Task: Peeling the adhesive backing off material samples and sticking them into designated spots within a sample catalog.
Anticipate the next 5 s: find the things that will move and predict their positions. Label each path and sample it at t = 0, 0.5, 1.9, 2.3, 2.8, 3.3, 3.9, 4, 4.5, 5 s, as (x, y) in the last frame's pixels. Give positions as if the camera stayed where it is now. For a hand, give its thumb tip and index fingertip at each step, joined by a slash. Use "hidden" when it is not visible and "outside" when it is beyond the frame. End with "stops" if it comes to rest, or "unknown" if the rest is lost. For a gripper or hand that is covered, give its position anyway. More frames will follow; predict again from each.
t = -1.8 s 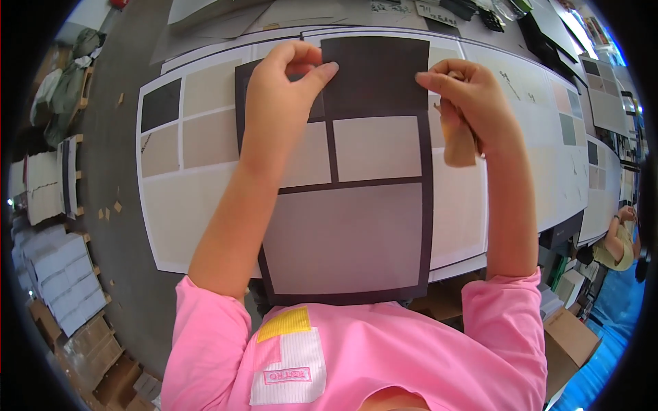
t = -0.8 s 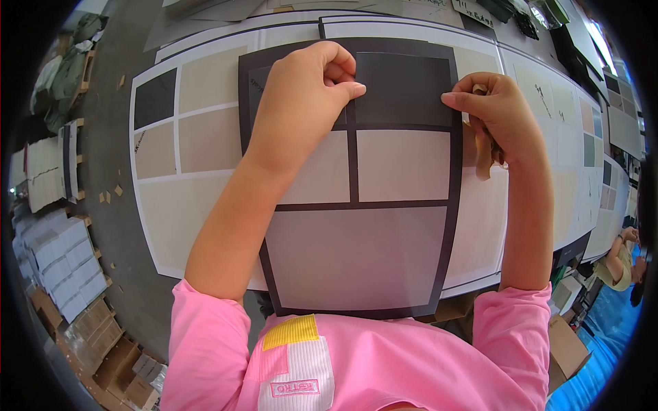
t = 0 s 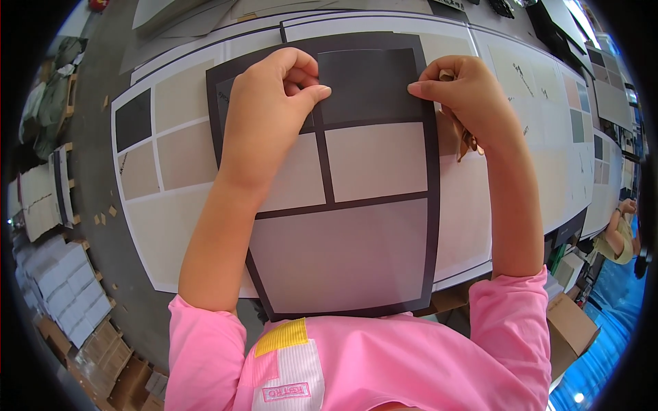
dark charcoal sample swatch: (368, 86) (367, 86) (392, 89) hidden hidden hidden hidden hidden hidden hidden
fold-out sample catalog: (344, 185) (344, 185) (403, 159) (371, 262) (327, 181) (346, 191) (412, 211) (420, 223) (364, 258) (389, 199)
left hand: (320, 89)/(313, 79) (321, 91)/(311, 76) (404, 287)/(428, 257) outside (144, 284)/(127, 260) (296, 253)/(295, 215) (380, 235)/(367, 198) (353, 239)/(343, 200) (115, 318)/(116, 289) (359, 295)/(365, 255)
right hand: (416, 90)/(428, 93) (412, 91)/(424, 93) (468, 229)/(462, 236) (532, 266)/(543, 262) (354, 300)/(341, 278) (369, 309)/(352, 300) (510, 317)/(534, 317) (576, 315)/(591, 304) (516, 339)/(552, 346) (598, 267)/(614, 260)

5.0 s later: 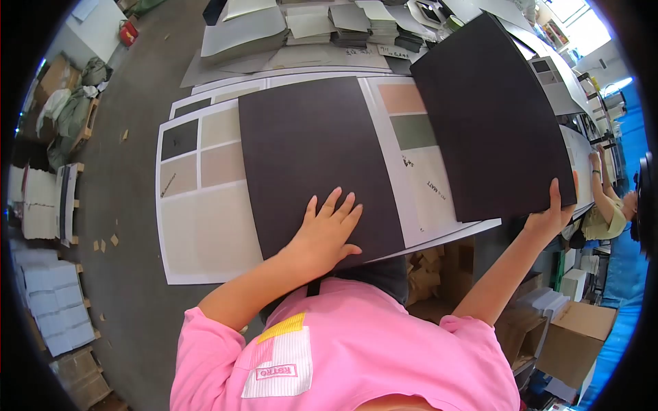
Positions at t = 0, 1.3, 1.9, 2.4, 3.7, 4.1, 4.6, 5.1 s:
fold-out sample catalog: (370, 164) (357, 156) (409, 143) (406, 155) (361, 170) (360, 173) (362, 166) (362, 166)
large gray sample sheet: hidden (253, 34) (269, 2) (291, 80) (259, 204) (256, 206) (262, 217) (323, 248)
left hand: (357, 247)/(358, 207) (263, 41)/(262, 39) (259, 25)/(255, 25) (246, 95)/(255, 89) (211, 198)/(216, 193) (209, 207)/(215, 203) (259, 258)/(246, 230) (338, 242)/(336, 173)
right hand: (556, 182)/(571, 173) (360, 253)/(357, 247) (413, 228)/(406, 212) (380, 234)/(375, 202) (377, 234)/(360, 212) (388, 238)/(367, 220) (315, 278)/(318, 210) (319, 234)/(306, 208)

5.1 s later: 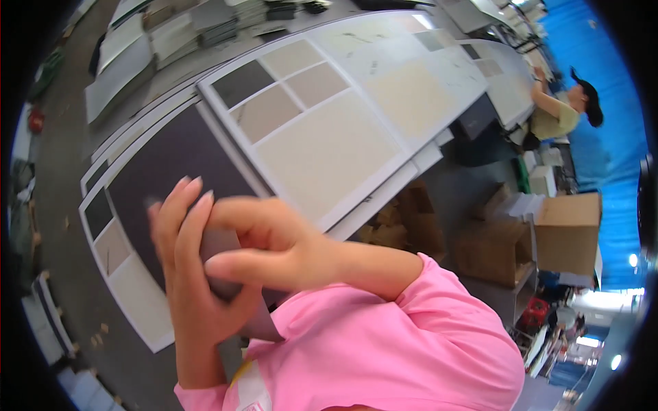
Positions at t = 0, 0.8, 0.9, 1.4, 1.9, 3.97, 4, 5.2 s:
large gray sample sheet: (231, 277) (234, 283) (235, 286) (236, 289) (210, 274) (283, 252) (277, 255) (210, 267)
left hand: (251, 261)/(207, 198) (253, 240)/(206, 157) (254, 241)/(205, 154) (250, 240)/(195, 151) (247, 230)/(188, 153) (202, 227)/(196, 219) (198, 231)/(191, 224) (164, 306)/(154, 290)
right hand: (220, 266)/(200, 244) (218, 183)/(222, 198) (213, 185)/(217, 198) (204, 186)/(212, 194) (224, 202)/(211, 199) (374, 232)/(363, 203) (358, 239)/(351, 198) (300, 211)/(297, 206)

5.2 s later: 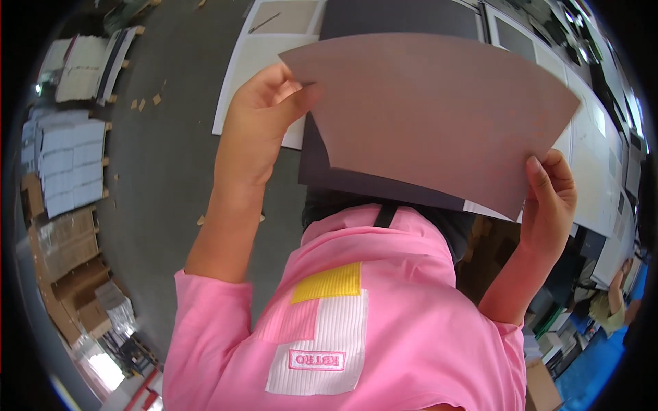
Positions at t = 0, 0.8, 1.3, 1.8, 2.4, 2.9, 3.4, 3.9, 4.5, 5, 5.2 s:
large gray sample sheet: (432, 113) (395, 121) (395, 125) (392, 125) (396, 125) (397, 122) (398, 123) (394, 126) stops
left hand: (321, 92)/(321, 70) (321, 131)/(311, 66) (321, 136)/(312, 80) (325, 138)/(312, 81) (325, 138)/(312, 83) (322, 139)/(309, 87) (322, 139)/(311, 88) (316, 140)/(310, 90) (316, 138)/(306, 89) (323, 138)/(309, 88) (321, 136)/(305, 89)
right hand: (531, 161)/(532, 155) (479, 154)/(481, 152) (473, 155)/(477, 155) unknown

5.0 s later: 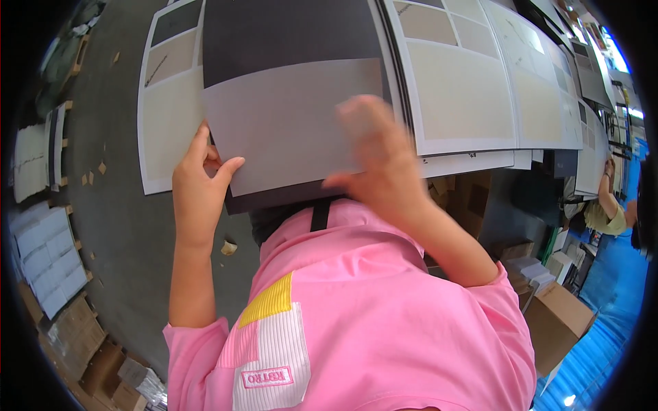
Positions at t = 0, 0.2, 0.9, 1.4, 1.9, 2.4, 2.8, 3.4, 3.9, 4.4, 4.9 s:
small light beige sample swatch: hidden hidden hidden hidden hidden hidden outside (353, 44) (347, 118) stops
left hand: (235, 164)/(207, 122) (233, 163)/(204, 125) (235, 162)/(209, 130) (205, 164)/(177, 127) (182, 159)/(160, 123) outside outside (360, 86)/(356, 32) (378, 140)/(359, 32) (382, 150)/(357, 36) (372, 157)/(360, 39)
right hand: (329, 179)/(338, 115) (316, 184)/(324, 119) (276, 174)/(280, 110) (270, 143)/(253, 87) (209, 101)/(206, 55) (335, 118)/(351, 67) (348, 117)/(365, 73) (377, 21)/(386, 42) (355, 62)/(356, 81) (367, 65)/(358, 76) (367, 66)/(364, 82)

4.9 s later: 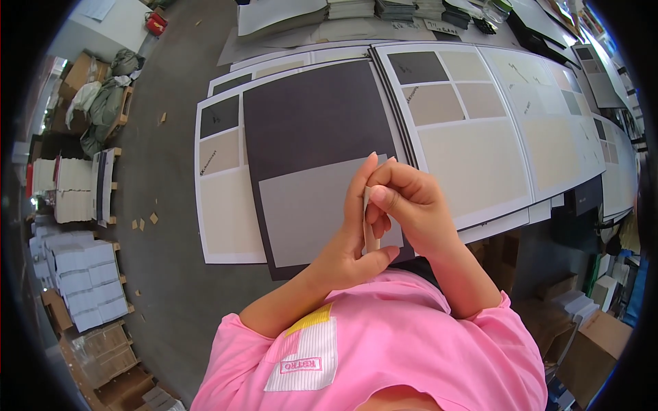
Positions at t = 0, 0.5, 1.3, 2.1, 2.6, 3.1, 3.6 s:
small light beige sample swatch: (369, 219) (372, 221) (372, 225) (364, 219) (367, 219) (402, 249) (399, 180)
left hand: (383, 254)/(368, 156) (389, 258)/(367, 159) (384, 261)/(365, 161) (367, 229)/(361, 155) (365, 224)/(367, 156) (386, 227)/(395, 196) (367, 199)/(358, 186)
right hand: (370, 190)/(371, 201) (373, 196)/(372, 200) (368, 201)/(371, 203) (380, 208)/(371, 200) (381, 207)/(377, 205) (407, 193)/(403, 204) (520, 250)/(520, 254)

